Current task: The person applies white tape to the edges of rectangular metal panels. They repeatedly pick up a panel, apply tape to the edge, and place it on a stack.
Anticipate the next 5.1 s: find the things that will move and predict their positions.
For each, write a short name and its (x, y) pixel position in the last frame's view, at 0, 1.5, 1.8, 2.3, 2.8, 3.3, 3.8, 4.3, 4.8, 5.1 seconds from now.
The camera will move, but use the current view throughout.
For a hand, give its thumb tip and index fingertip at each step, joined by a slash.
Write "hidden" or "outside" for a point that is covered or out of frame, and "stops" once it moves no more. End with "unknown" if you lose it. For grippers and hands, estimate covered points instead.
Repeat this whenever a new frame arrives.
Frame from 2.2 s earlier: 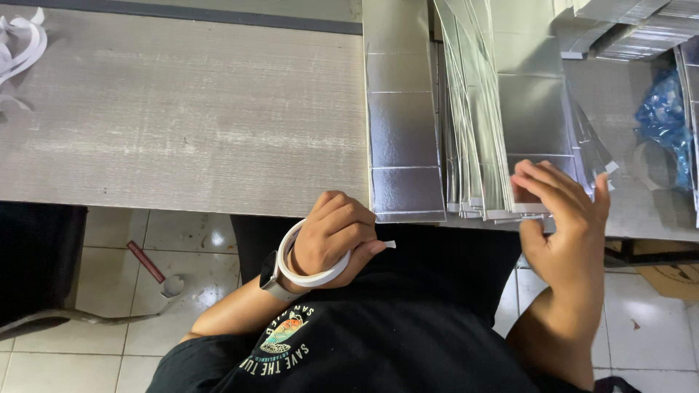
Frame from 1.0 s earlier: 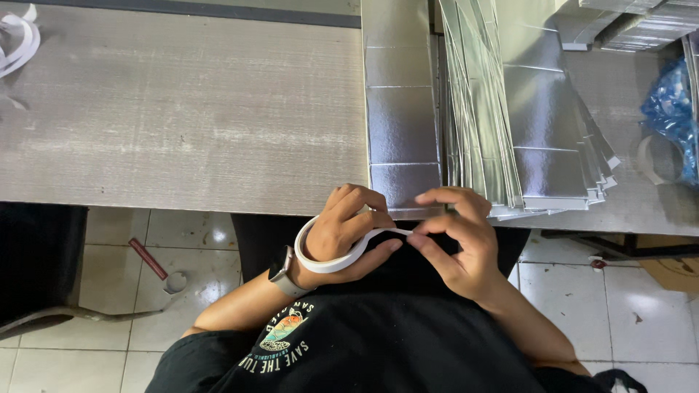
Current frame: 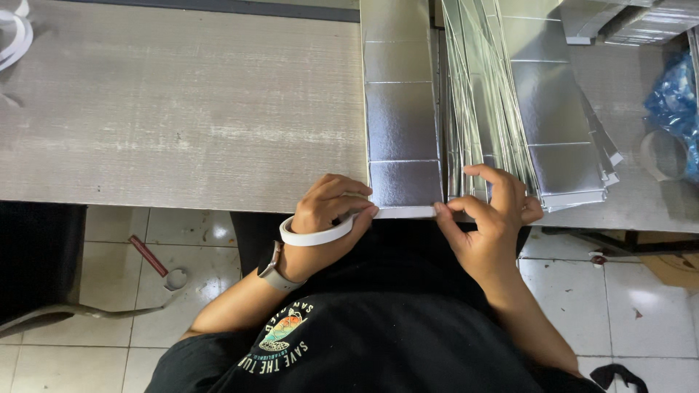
white tape roll: (317, 229) (314, 230) (315, 246) (270, 262) (314, 253) (322, 247) (308, 245) (307, 241) (314, 236) (323, 232)
silver foil panel: (401, 104) (399, 106) (399, 106) (400, 104) (463, 72) (547, 96) stops
silver foil panel: hidden hidden hidden hidden (398, 104) (398, 104) (400, 103) (399, 94) (472, 100) (436, 82)
left hand: (374, 209)/(370, 208) (372, 215)/(365, 213) (370, 214)/(360, 222) (337, 222)/(331, 226) (383, 236)/(376, 238) (394, 239)/(388, 225) (378, 224)/(371, 211) (372, 212)/(365, 204) (377, 214)/(368, 197) (390, 218)/(373, 190)
right hand: (438, 200)/(454, 217) (374, 212)/(358, 165) (375, 209)/(360, 163) (370, 215)/(378, 164) (514, 168)/(509, 168) (552, 190)/(526, 182) (391, 221)/(395, 189) (409, 214)/(405, 195) (483, 204)/(590, 192) (474, 191)/(454, 176)

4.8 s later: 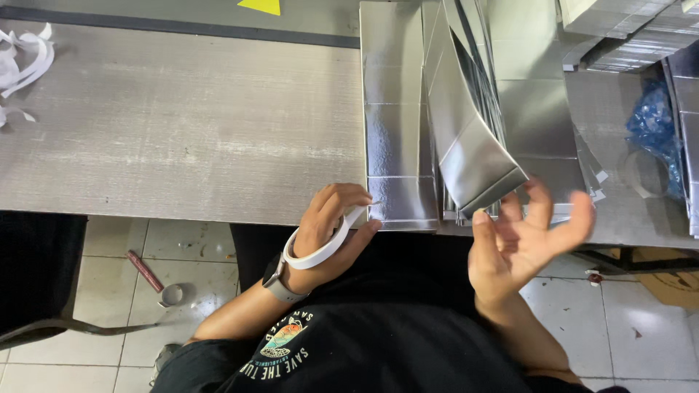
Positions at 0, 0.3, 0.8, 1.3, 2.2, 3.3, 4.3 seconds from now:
white tape roll: (318, 242) (326, 238) (325, 239) (328, 239) (332, 228) (324, 223) (326, 226)
silver foil panel: (467, 115) (434, 98) (445, 93) (404, 111) stops
left hand: (378, 221)/(369, 205) (391, 226)/(374, 199) (388, 225)/(370, 195) (392, 229)/(369, 195) (396, 233)/(390, 191) (380, 207)/(378, 208) (377, 213)/(373, 209)
right hand: (479, 213)/(578, 201) (471, 201)/(451, 186) (455, 214)/(510, 172) (407, 226)/(433, 192) (437, 207)/(447, 218) (430, 201)/(444, 216) (394, 209)/(394, 162)

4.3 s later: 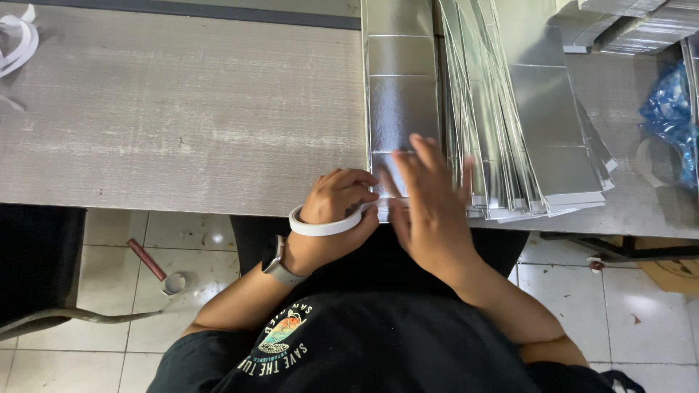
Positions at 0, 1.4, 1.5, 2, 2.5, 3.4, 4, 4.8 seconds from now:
white tape roll: (325, 219) (300, 253) (302, 251) (314, 243) (313, 242) (316, 228) stops
silver foil panel: (403, 97) (461, 85) (518, 84) (541, 104) stops
left hand: (378, 206)/(374, 201) (353, 214)/(351, 220) (355, 213)/(353, 219) (378, 215)/(374, 210) (377, 218)/(374, 211) (376, 211)/(375, 210) (375, 211)/(373, 212) (376, 216)/(370, 215)
right hand: (396, 201)/(396, 153) (488, 215)/(499, 221) (516, 201)/(528, 211) (482, 204)/(465, 198) (400, 210)/(394, 200) (431, 206)/(449, 221) (431, 205)/(446, 221) (392, 209)/(386, 169)

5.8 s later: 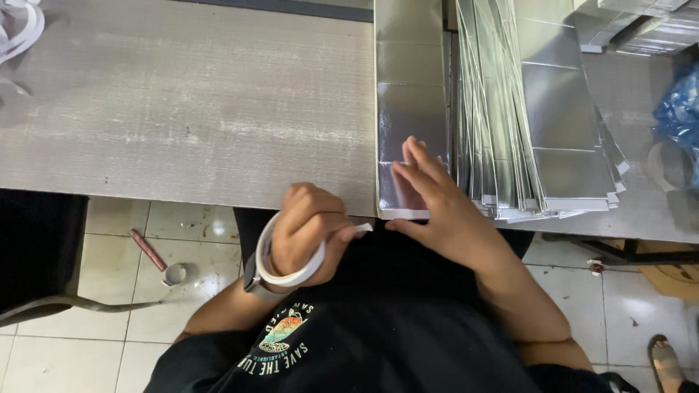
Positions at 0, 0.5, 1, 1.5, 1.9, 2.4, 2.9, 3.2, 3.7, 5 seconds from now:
white tape roll: (291, 252) (312, 245) (330, 240) (317, 239) (328, 226) (331, 224) (340, 235) (344, 225) (333, 218) (335, 221)
silver foil panel: (412, 105) (553, 91) (564, 97) stops
silver foil panel: hidden (416, 104) (416, 104) (415, 102) (456, 91) (420, 97) stops
left hand: (356, 228)/(350, 229) (376, 223)/(370, 228) (404, 235)/(392, 222) (386, 219)/(376, 211) (392, 206)/(376, 182) (389, 203)/(378, 179) (411, 228)/(405, 203) (415, 244)/(416, 187) (392, 200)/(393, 197) (392, 205)/(389, 203)
right hand: (386, 230)/(394, 168) (582, 163)/(593, 165) (560, 200)/(540, 192) (399, 221)/(402, 187) (469, 191)/(501, 150) (431, 208)/(447, 175) (422, 210)/(428, 197) (452, 206)/(460, 211) (452, 193)/(466, 207) (413, 198)/(413, 155)

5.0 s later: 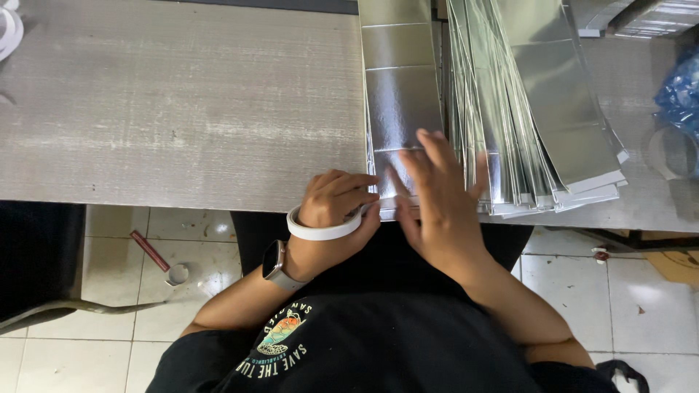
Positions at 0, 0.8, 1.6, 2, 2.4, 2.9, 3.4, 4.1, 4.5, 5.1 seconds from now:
white tape roll: (323, 222) (277, 261) (311, 239) (304, 237) (312, 230) (318, 227) (317, 231) (321, 218) stops
silver foil panel: (404, 92) (404, 99) (550, 86) stops
silver foil panel: hidden hidden (404, 100) (405, 99) (403, 98) (400, 84) (395, 89) stops
left hand: (381, 204)/(378, 202) (340, 227)/(331, 229) (376, 212)/(365, 206) (364, 206)/(357, 200) (373, 200)/(362, 188) (379, 208)/(366, 179) (383, 210)/(367, 183) (389, 216)/(382, 188) (377, 192)/(373, 194) (376, 193)/(374, 194)
right hand: (403, 195)/(401, 152) (368, 232)/(384, 160) (535, 196)/(510, 173) (400, 216)/(396, 183) (406, 214)/(402, 182) (442, 197)/(460, 162) (410, 205)/(434, 176) (447, 193)/(458, 203) (437, 184)/(452, 199) (431, 184)/(449, 199)

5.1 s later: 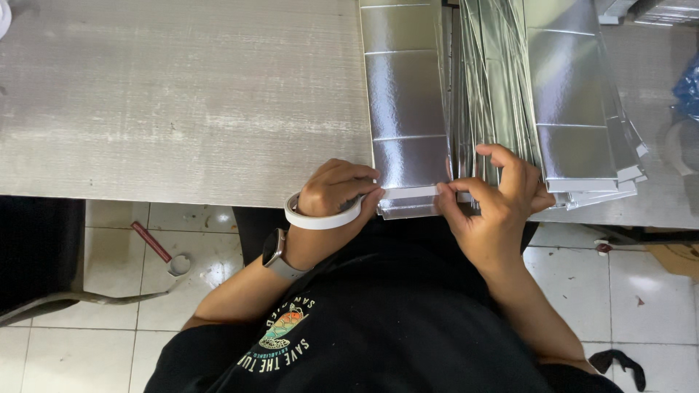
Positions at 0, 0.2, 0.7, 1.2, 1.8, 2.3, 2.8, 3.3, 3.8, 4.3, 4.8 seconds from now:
white tape roll: (322, 211) (323, 211) (326, 216) (313, 216) (277, 249) (303, 240) (304, 235) (325, 222) (325, 233) (324, 233) (339, 231)
silver foil panel: (405, 81) (404, 81) (403, 81) (403, 79) (399, 107) (570, 83) stops
silver foil panel: hidden hidden hidden hidden hidden (410, 97) (409, 94) (403, 83) stops
left hand: (382, 189)/(379, 190) (381, 188)/(380, 191) (382, 191)/(377, 193) (366, 195)/(359, 194) (339, 208)/(336, 212) (365, 205)/(359, 207) (377, 207)/(366, 187) (396, 207)/(377, 174) (389, 209)/(379, 185) (390, 209)/(380, 188) (419, 242)/(415, 198)
right hand: (439, 179)/(457, 195) (440, 180)/(456, 195) (425, 181)/(448, 164) (382, 191)/(379, 134) (392, 237)/(382, 186) (566, 166)/(559, 161) (403, 224)/(404, 196) (435, 204)/(455, 162) (425, 201)/(469, 147) (411, 201)/(444, 155) (432, 207)/(437, 211)

